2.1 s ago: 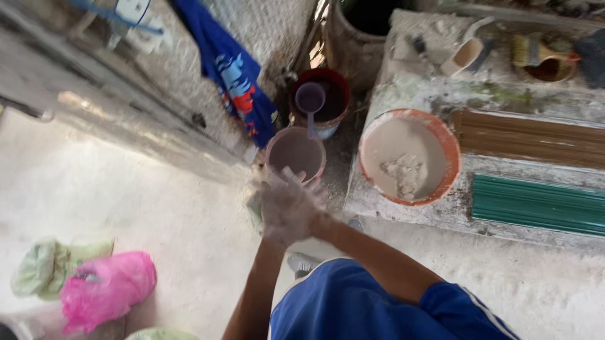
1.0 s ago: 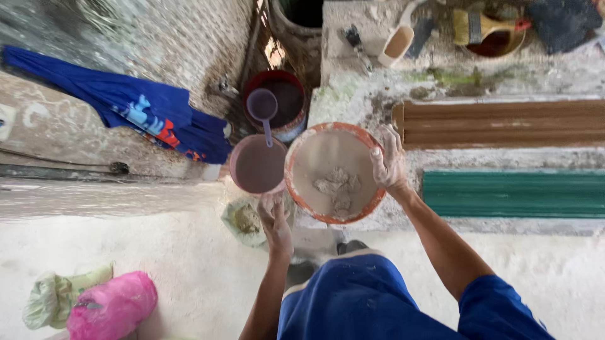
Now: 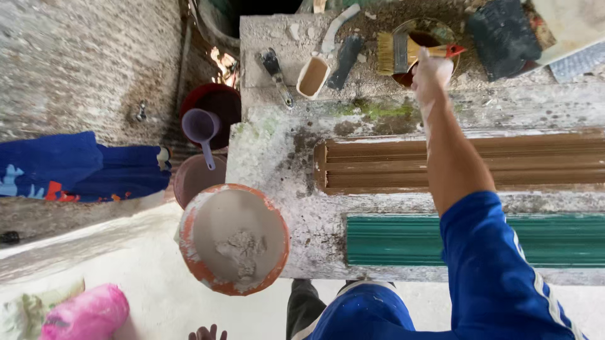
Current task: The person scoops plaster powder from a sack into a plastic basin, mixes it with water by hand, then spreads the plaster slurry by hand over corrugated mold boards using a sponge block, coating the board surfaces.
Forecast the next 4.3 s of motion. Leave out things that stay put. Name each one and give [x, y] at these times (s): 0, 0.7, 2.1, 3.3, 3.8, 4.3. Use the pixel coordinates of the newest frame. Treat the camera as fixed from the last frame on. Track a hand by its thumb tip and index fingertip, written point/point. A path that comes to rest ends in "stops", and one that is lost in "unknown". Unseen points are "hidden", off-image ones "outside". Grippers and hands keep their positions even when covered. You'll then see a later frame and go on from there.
paintbrush with red-tipped handle: [412, 53] [528, 202] outside [575, 125] [542, 125] [332, 129]
left hand: [193, 310]/[184, 318] [284, 329]/[273, 325] [442, 295]/[419, 283] [374, 325]/[357, 319] [394, 290]/[377, 284] [307, 311]/[296, 305]
right hand: [420, 52]/[418, 63] [522, 197]/[529, 189] outside [575, 135]/[570, 117] [530, 129]/[537, 126] [328, 129]/[325, 123]

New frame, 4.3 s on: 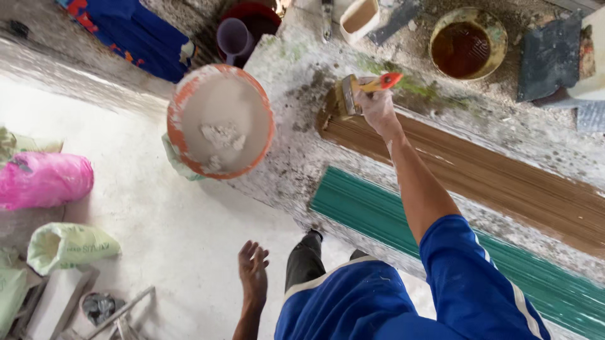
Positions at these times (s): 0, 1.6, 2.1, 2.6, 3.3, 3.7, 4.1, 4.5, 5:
paintbrush with red-tipped handle: [361, 92] [385, 150] outside [479, 114] [456, 40] stops
left hand: [258, 249]/[250, 242] [285, 247]/[276, 239] [322, 232]/[315, 219] [324, 233]/[312, 222] [290, 277]/[277, 274] [282, 279]/[271, 276] [270, 262]/[262, 257] [221, 252]/[217, 248] [177, 230]/[174, 229]
right hand: [357, 91]/[357, 84] [376, 154]/[379, 150] outside [462, 114]/[463, 115] [431, 63]/[428, 68] [345, 107]/[347, 106] [328, 104]/[331, 101] [361, 70]/[368, 62] [364, 49]/[370, 40]

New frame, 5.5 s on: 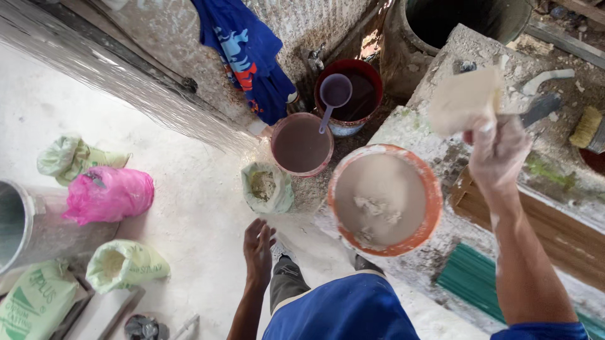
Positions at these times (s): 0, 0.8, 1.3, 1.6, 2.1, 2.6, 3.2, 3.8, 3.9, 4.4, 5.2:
white plastic scoop container: [466, 100] [227, 220] [232, 206] [216, 200] [213, 205] [215, 198] [202, 201] [203, 198] [202, 195] [211, 206] [221, 207]
left hand: [265, 228]/[260, 219] [214, 226]/[234, 204] [230, 192]/[246, 192] [224, 184]/[227, 189] [227, 197]/[230, 204] [224, 191]/[232, 197] [217, 187]/[221, 193] [223, 185]/[224, 198] [223, 182]/[226, 192] [224, 193]/[227, 204] [232, 193]/[225, 201]
right hand: [483, 124]/[474, 127] [223, 223]/[249, 200] [240, 197]/[246, 192] [227, 188]/[221, 191] [225, 199]/[228, 202] [226, 197]/[223, 199] [215, 199]/[211, 200] [221, 198]/[233, 194] [226, 199]/[231, 191] [232, 207]/[232, 197] [244, 196]/[257, 195]

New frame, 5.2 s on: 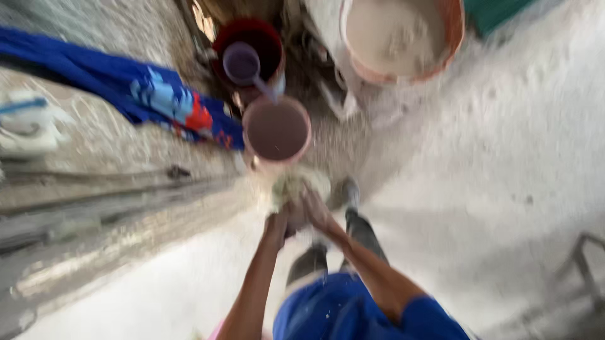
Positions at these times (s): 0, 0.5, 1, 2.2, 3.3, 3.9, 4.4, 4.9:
white plastic scoop container: [294, 217] [293, 199] [336, 123] [333, 172] [386, 149] [328, 165] [311, 195] [355, 152]
left hand: [285, 200]/[288, 215] [271, 180]/[271, 196] [304, 206]/[309, 213] [342, 178]/[312, 161] [311, 193]/[308, 186] [343, 174]/[325, 167] [323, 198]/[298, 196] [338, 177]/[335, 173]
right hand: [296, 178]/[299, 172] [304, 184]/[293, 192] [351, 118]/[353, 114] [355, 173]/[346, 178] [403, 136]/[382, 137] [357, 162]/[347, 168] [346, 145]/[348, 123] [364, 165]/[374, 135]

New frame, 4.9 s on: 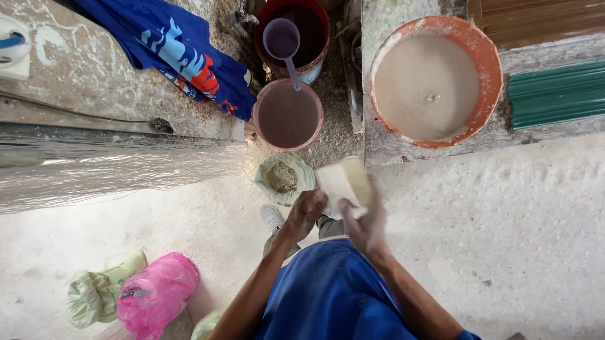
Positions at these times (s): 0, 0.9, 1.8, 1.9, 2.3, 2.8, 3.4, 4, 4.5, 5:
white plastic scoop container: [344, 186] [379, 158] [293, 195] [302, 203] [288, 200] [284, 209] [266, 168] [265, 148] [265, 163] [278, 211]
left hand: [320, 198]/[321, 190] [293, 194]/[293, 203] [307, 205]/[282, 183] [311, 207]/[291, 184] [274, 199]/[262, 187] [275, 208]/[271, 199] [252, 160]/[253, 162] [251, 137]/[253, 145] [252, 155]/[254, 161] [265, 213]/[277, 208]
right hand: [346, 202]/[369, 178] [394, 171]/[377, 161] [338, 197]/[344, 182] [339, 190]/[344, 173] [309, 181]/[295, 171] [255, 85]/[261, 86] [244, 23]/[244, 24] [254, 28]/[257, 26] [242, 26]/[252, 4] [270, 204]/[272, 185]

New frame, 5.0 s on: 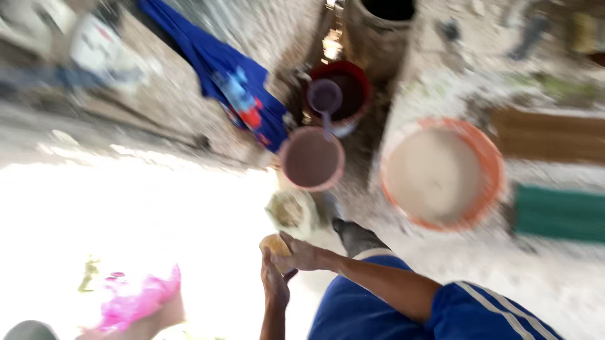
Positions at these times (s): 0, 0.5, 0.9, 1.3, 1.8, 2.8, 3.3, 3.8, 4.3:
orange plastic bucket: [441, 174] [441, 174] [441, 174] [426, 168] [421, 193] stops
white plastic scoop container: [277, 252] [329, 300] [323, 251] [323, 202] [330, 173] [359, 154] [360, 151] [361, 149] [385, 161]
left hand: [265, 251]/[277, 248] [319, 297]/[320, 279] [315, 259]/[323, 245] [318, 214]/[316, 200] [320, 181]/[317, 170] [343, 151]/[341, 138] unknown
right hand: [271, 245]/[279, 226] [331, 299]/[330, 265] [440, 201]/[451, 181] [448, 190]/[452, 167] [450, 186]/[451, 171] [387, 200]/[395, 196] [374, 203]/[381, 194] [366, 204]/[368, 194] [388, 203]/[387, 193]

